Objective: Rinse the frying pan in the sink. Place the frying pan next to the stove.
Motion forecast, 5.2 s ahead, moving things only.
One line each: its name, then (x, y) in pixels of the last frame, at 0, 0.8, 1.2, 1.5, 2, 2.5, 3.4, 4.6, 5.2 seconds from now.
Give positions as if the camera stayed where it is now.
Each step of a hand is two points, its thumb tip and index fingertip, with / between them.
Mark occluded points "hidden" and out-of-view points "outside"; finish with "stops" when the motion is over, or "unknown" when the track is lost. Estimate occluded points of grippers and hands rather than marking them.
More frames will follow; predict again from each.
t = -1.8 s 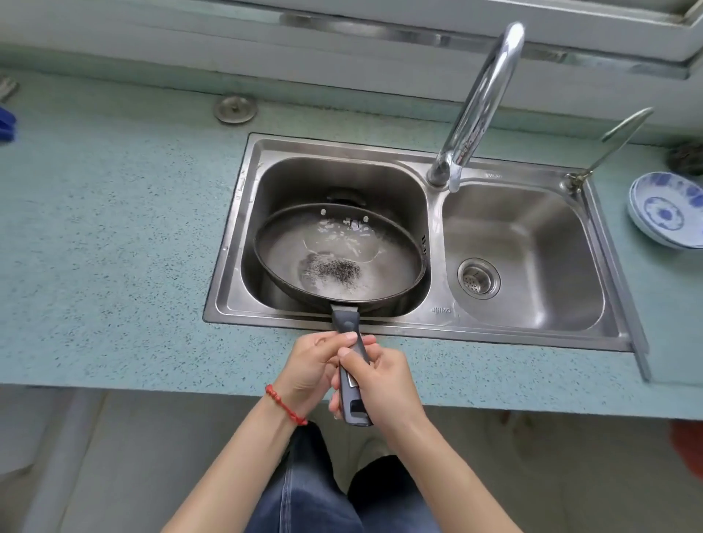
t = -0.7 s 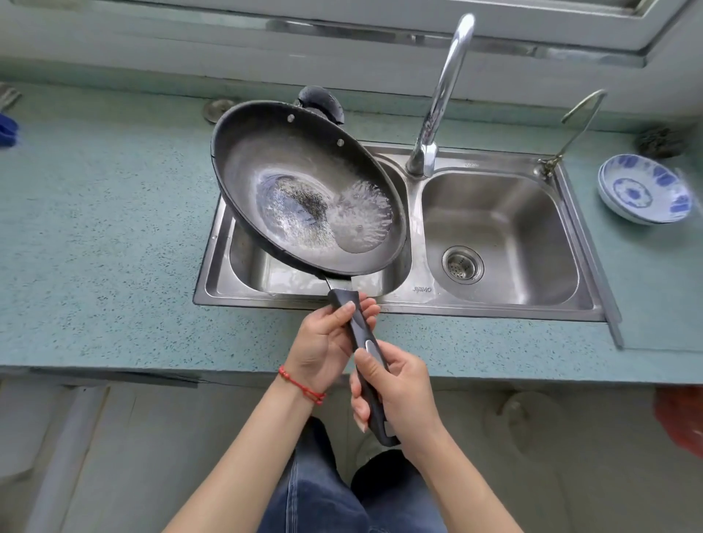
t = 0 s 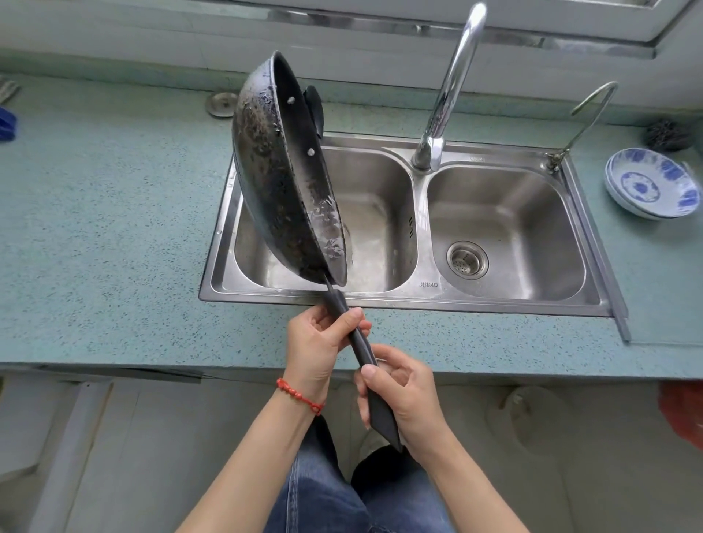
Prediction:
black frying pan: (290, 181) (308, 165) (316, 160) (309, 163) (334, 169) (339, 172) (270, 181) (238, 209) (108, 390)
left hand: (360, 309)/(357, 310) (358, 308)/(365, 306) (360, 296)/(358, 297) (356, 288)/(351, 286) (368, 294)/(362, 285) (372, 298)/(366, 292) (363, 306)/(374, 313) (326, 307)/(329, 314) (281, 412)/(293, 420)
right hand: (355, 368)/(353, 351) (368, 368)/(343, 354) (363, 352)/(351, 359) (354, 347)/(349, 355) (354, 352)/(347, 362) (361, 358)/(359, 368) (353, 364)/(351, 328) (319, 369)/(329, 375) (322, 488)/(343, 493)

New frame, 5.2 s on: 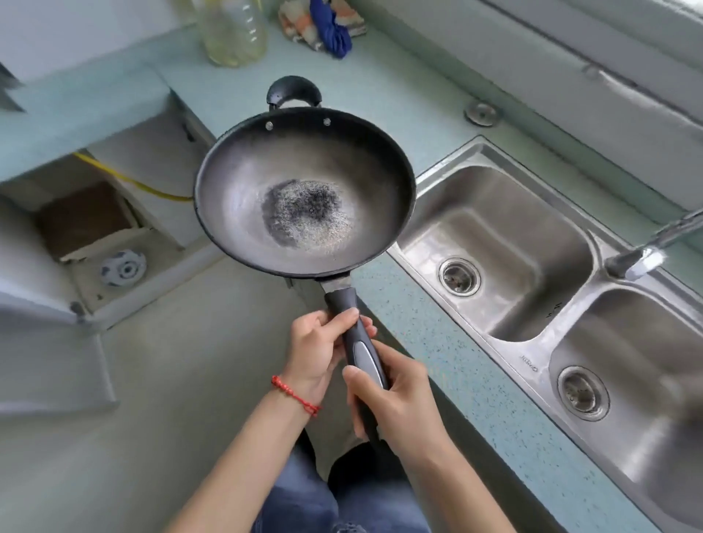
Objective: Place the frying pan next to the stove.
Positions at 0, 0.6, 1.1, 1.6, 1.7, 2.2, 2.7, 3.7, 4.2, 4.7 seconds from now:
black frying pan: (305, 198) outside outside outside outside hidden hidden hidden hidden outside
left hand: (358, 311)/(363, 319) (69, 328)/(67, 335) outside outside outside outside outside unknown
right hand: (348, 368)/(357, 384) (31, 399)/(36, 412) outside outside outside outside unknown

